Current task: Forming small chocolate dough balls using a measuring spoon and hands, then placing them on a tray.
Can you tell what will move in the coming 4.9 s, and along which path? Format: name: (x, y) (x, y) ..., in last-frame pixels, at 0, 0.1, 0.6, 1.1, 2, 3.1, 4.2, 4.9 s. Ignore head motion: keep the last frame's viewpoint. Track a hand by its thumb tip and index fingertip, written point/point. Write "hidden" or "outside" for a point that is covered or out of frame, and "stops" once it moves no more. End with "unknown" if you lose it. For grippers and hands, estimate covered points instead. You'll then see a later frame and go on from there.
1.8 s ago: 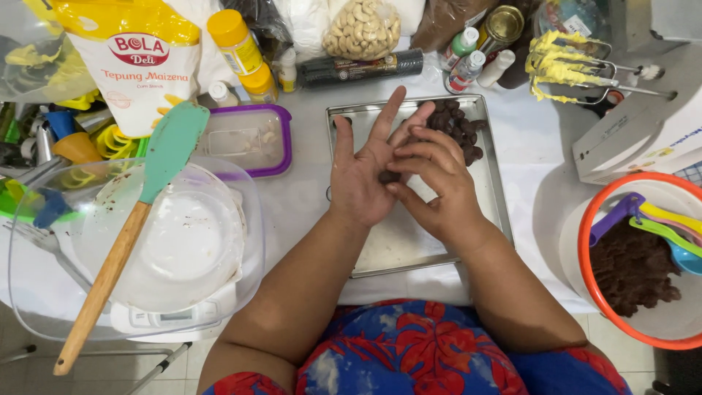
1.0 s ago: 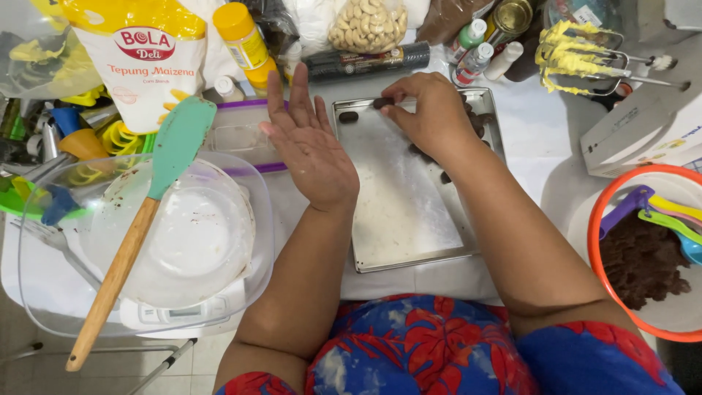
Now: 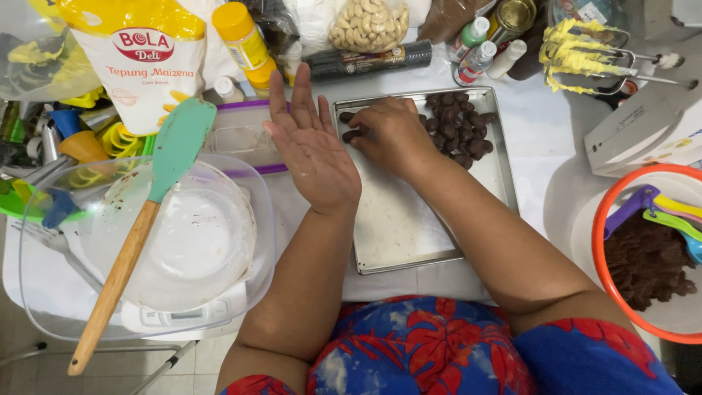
left hand: (265, 126)/(274, 77) (264, 126)/(275, 76) (262, 126)/(272, 76) (264, 126)/(275, 75) (267, 124)/(280, 75) (269, 123)/(283, 75) (328, 109)/(385, 76) (328, 110)/(389, 74)
right hand: (354, 143)/(352, 126) (353, 141)/(352, 129) (362, 113)/(351, 110) (357, 117)/(347, 115) (356, 134)/(351, 126) (355, 133)/(348, 125) (395, 184)/(384, 146) (398, 187)/(393, 146)

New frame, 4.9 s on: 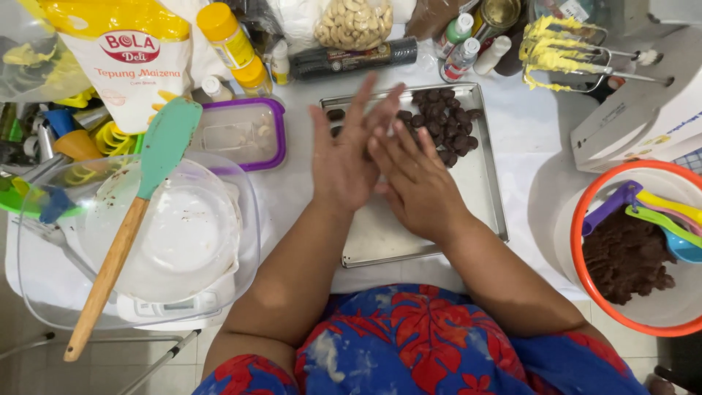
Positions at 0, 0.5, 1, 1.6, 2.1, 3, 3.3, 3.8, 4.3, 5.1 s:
left hand: (306, 110)/(367, 75) (298, 111)/(355, 69) (334, 117)/(394, 90) (312, 114)/(371, 77) (334, 115)/(396, 91) (300, 107)/(355, 67) (312, 113)/(366, 78) (292, 110)/(345, 69) (326, 109)/(379, 84) (321, 111)/(392, 82)
right hand: (377, 185)/(370, 145) (361, 228)/(343, 190) (359, 200)/(351, 157) (358, 204)/(349, 160) (358, 211)/(351, 169) (373, 194)/(366, 152) (371, 184)/(369, 141) (360, 222)/(342, 179) (350, 221)/(337, 182) (378, 178)/(372, 143)

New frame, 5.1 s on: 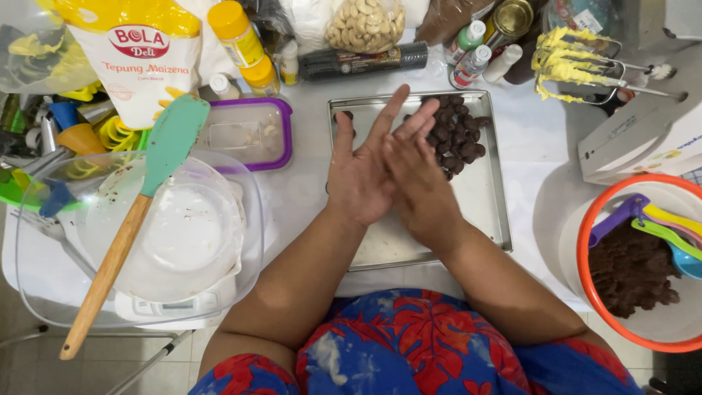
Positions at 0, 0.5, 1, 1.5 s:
left hand: (333, 115)/(405, 87) (324, 107)/(395, 80) (327, 107)/(396, 83) (322, 107)/(387, 78)
right hand: (387, 184)/(382, 149) (353, 234)/(339, 200) (355, 226)/(345, 185) (405, 177)/(403, 142)

